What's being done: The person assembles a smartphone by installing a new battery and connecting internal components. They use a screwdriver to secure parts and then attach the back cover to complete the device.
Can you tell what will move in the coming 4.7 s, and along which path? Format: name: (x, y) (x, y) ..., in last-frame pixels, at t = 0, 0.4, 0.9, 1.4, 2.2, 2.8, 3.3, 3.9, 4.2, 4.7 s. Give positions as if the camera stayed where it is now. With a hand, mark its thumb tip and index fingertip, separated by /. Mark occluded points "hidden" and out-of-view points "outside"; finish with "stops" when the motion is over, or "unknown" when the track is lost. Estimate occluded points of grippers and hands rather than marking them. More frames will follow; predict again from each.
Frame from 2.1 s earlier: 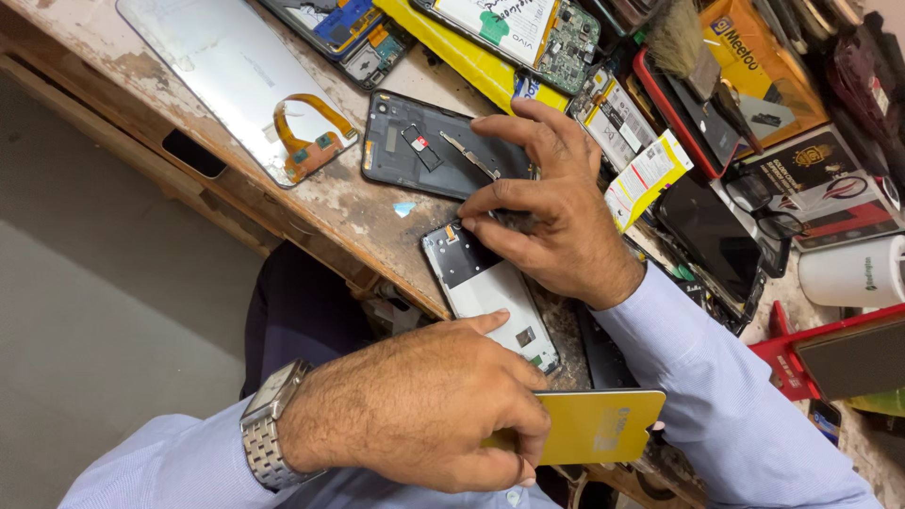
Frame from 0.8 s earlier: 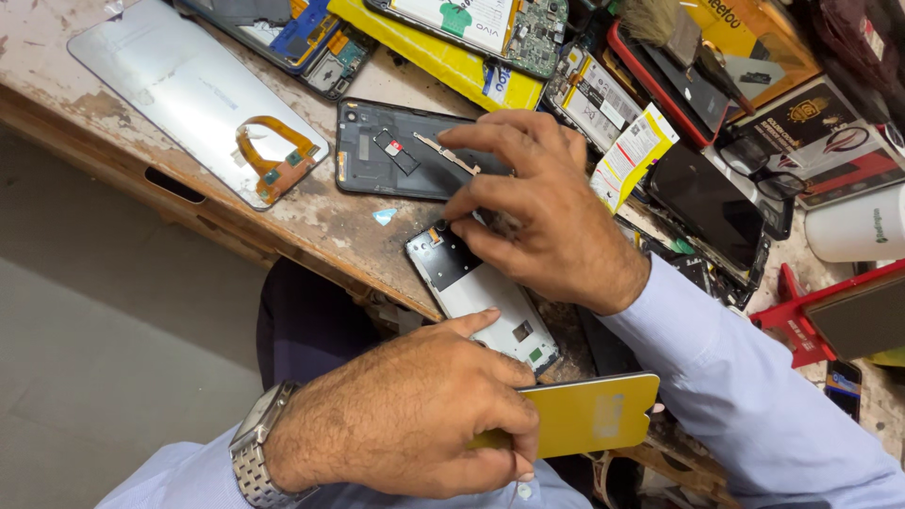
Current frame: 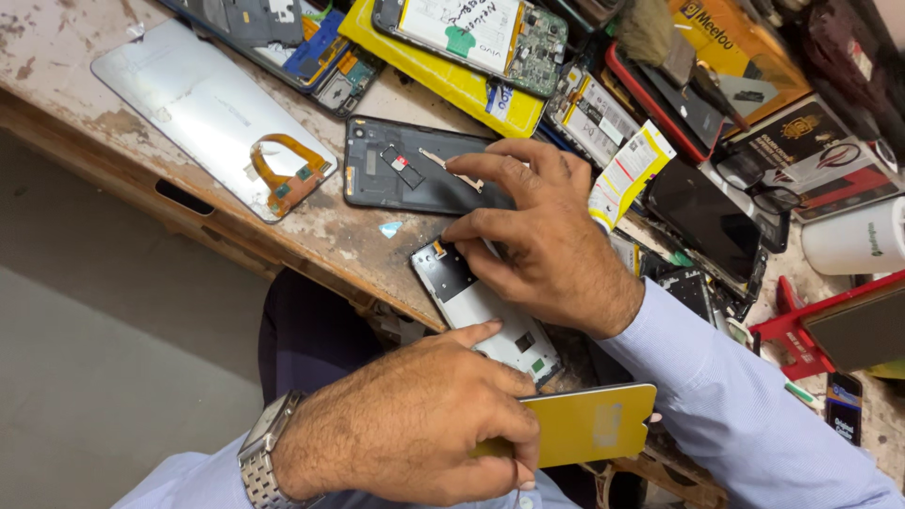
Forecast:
yellow-backed replacement phone screen: (566, 427) (564, 423) (565, 424) (561, 420) (637, 423) (290, 380) (288, 364) (300, 369) (300, 372) (313, 379)
left hand: (515, 481)/(511, 476) (510, 479)/(503, 474) (512, 481)/(503, 475) (508, 475)/(504, 469) (572, 506)/(574, 480) (328, 455)/(296, 445) (314, 428)/(283, 421) (320, 428)/(295, 422) (323, 434)/(296, 424) (335, 437)/(308, 429)
right hand: (465, 259)/(454, 242) (474, 257)/(457, 235) (471, 262)/(448, 242) (471, 256)/(453, 238) (657, 394)/(614, 348) (482, 222)/(474, 204) (458, 233)/(452, 218) (459, 236)/(453, 218) (442, 240)/(437, 223) (481, 212)/(478, 205)

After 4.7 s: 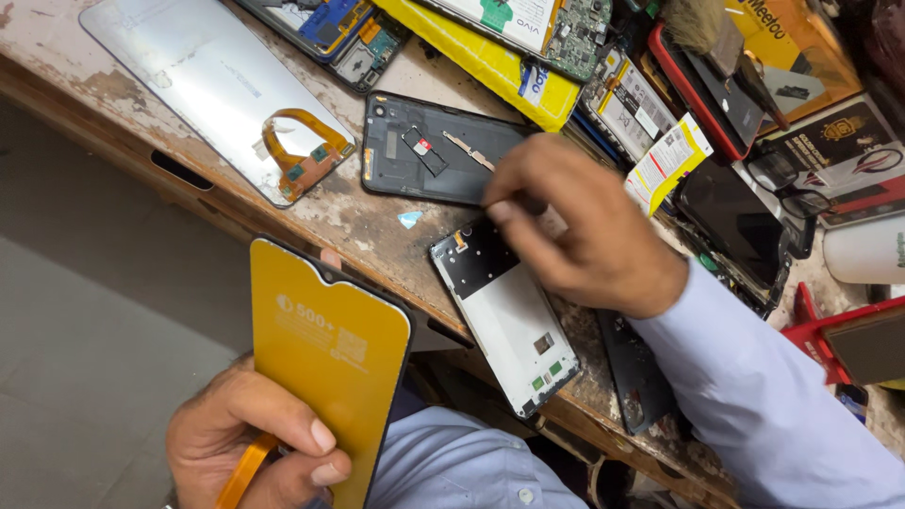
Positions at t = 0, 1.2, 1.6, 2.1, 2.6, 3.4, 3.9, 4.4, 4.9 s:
yellow-backed replacement phone screen: (321, 393) (426, 271) (409, 272) (410, 281) (414, 284) (423, 290) (423, 297) (435, 300) (422, 289)
left hand: (344, 457)/(316, 449) (448, 363)/(446, 336) (445, 361)/(438, 330) (444, 366)/(441, 339) (448, 374)/(443, 344) (457, 374)/(447, 353) (458, 375)/(444, 351) (455, 370)/(449, 355) (448, 362)/(438, 346)
right hand: (506, 211)/(503, 203) (497, 349)/(506, 319) (505, 349)/(509, 329) (494, 355)/(490, 334) (495, 358)/(496, 337) (497, 352)/(494, 340) (503, 344)/(500, 308) (492, 364)/(484, 346) (504, 345)/(501, 328)

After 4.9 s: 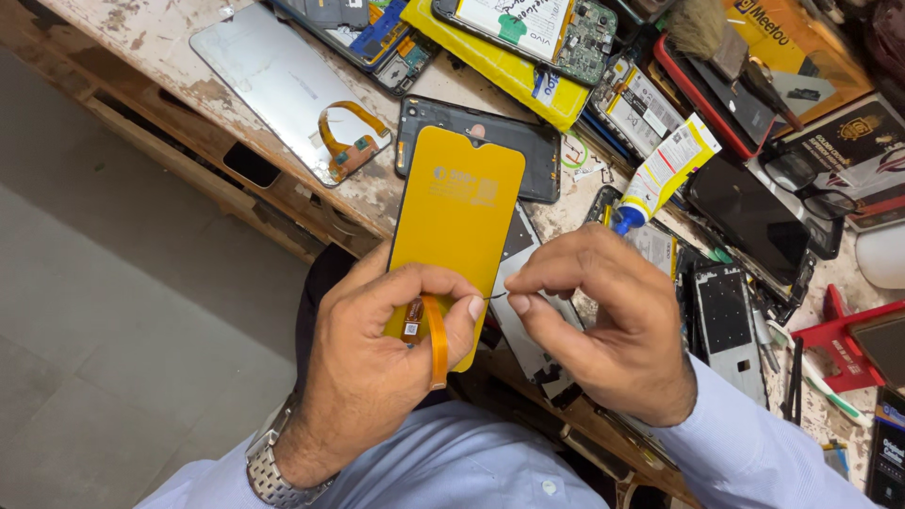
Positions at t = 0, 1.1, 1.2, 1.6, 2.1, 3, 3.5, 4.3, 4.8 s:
yellow-backed replacement phone screen: (454, 246) (646, 431) (648, 428) (646, 425) (644, 416) stops
left hand: (474, 308)/(467, 296) (552, 456)/(569, 455) (557, 454)/(571, 454) (568, 447)/(577, 448) (564, 444)/(569, 444) stops
right hand: (525, 301)/(521, 281) (528, 227)/(520, 211) (526, 230)/(518, 214) (522, 231)/(514, 216) (519, 232)/(513, 218) (524, 229)/(518, 215) (521, 230)/(513, 212) (517, 228)/(510, 215) (532, 222)/(519, 201)

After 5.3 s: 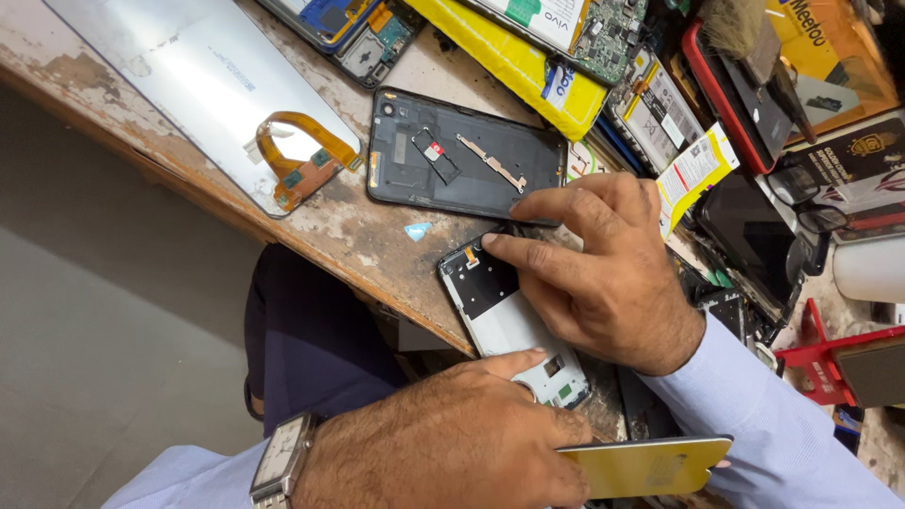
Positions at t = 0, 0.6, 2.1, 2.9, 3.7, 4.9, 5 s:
yellow-backed replacement phone screen: (629, 469) (623, 474) (775, 373) (755, 389) outside (780, 468) (777, 484)
black and silver phone frame: (511, 321) (511, 321) (511, 321) (488, 355) (536, 380) (572, 428) (574, 424)
left hand: outside/(533, 503) outside (466, 437)/(496, 395) (529, 461)/(501, 421) outside outside/(702, 446) outside/(686, 434)
right hand: (527, 266)/(491, 241) (588, 244)/(579, 225) outside/(702, 296) (863, 449)/(694, 316) outside/(861, 406) outside/(795, 439) outside/(795, 448)

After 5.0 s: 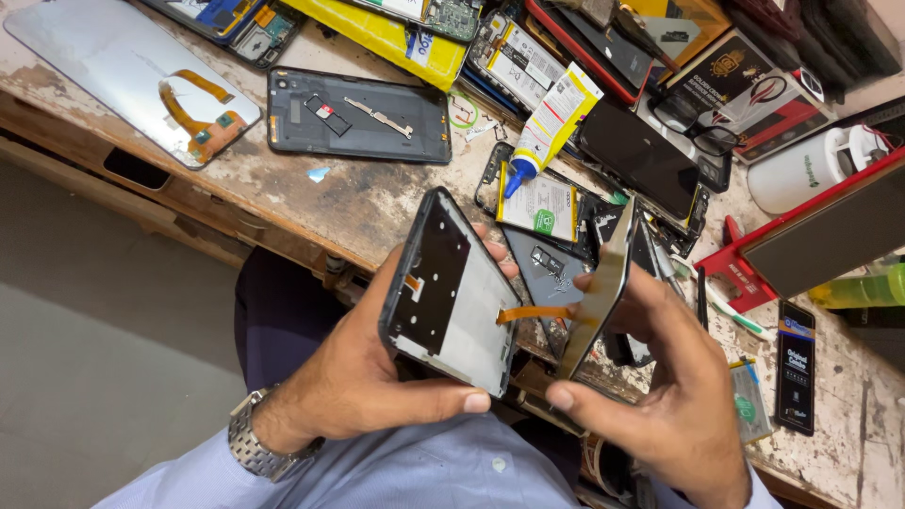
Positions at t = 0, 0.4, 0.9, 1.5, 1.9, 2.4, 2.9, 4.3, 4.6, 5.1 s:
yellow-backed replacement phone screen: (600, 290) (532, 295) (490, 298) (487, 301) (482, 298) hidden hidden hidden hidden hidden
black and silver phone frame: (452, 293) (463, 288) (459, 296) (456, 303) (455, 292) (522, 271) (500, 296) (500, 282) stops
left hand: (483, 406)/(485, 239) (487, 405)/(486, 232) (479, 403)/(480, 251) (477, 400)/(477, 247) (485, 389)/(480, 245) (483, 275)/(475, 229) (469, 245)/(475, 239) (473, 264)/(464, 273) (470, 262)/(460, 273) (468, 264)/(458, 279)
right hand: (554, 390)/(610, 259) (517, 411)/(560, 265) (505, 412)/(520, 284) (497, 417)/(503, 291) (480, 421)/(491, 284) (579, 292)/(535, 270) (576, 296)/(533, 271) (478, 319)/(480, 291) (475, 320)/(475, 293) (483, 329)/(472, 298)

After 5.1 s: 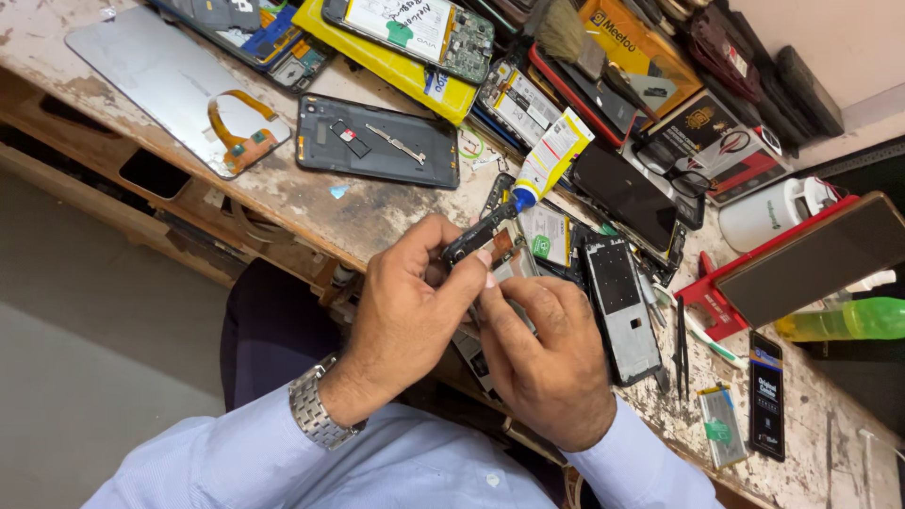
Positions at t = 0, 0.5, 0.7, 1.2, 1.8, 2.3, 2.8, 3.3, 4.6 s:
black and silver phone frame: (509, 274) (466, 276) (479, 275) (488, 280) (477, 280) (476, 288) (380, 252) (346, 256) (305, 294)
left hand: (481, 255)/(471, 269) (442, 233)/(437, 236) (455, 231)/(453, 232) (465, 246)/(460, 249) (453, 244)/(449, 250) (454, 255)/(449, 257) (328, 222)/(336, 212) (282, 229)/(290, 220) (241, 272)/(243, 267)
right hand: (490, 316)/(485, 282) (515, 314)/(549, 233) (481, 327)/(523, 231) (475, 286)/(506, 211) (467, 293)/(477, 224) (463, 286)/(466, 208) (429, 130)/(428, 115) (422, 108)/(418, 96) (597, 80)/(598, 53)

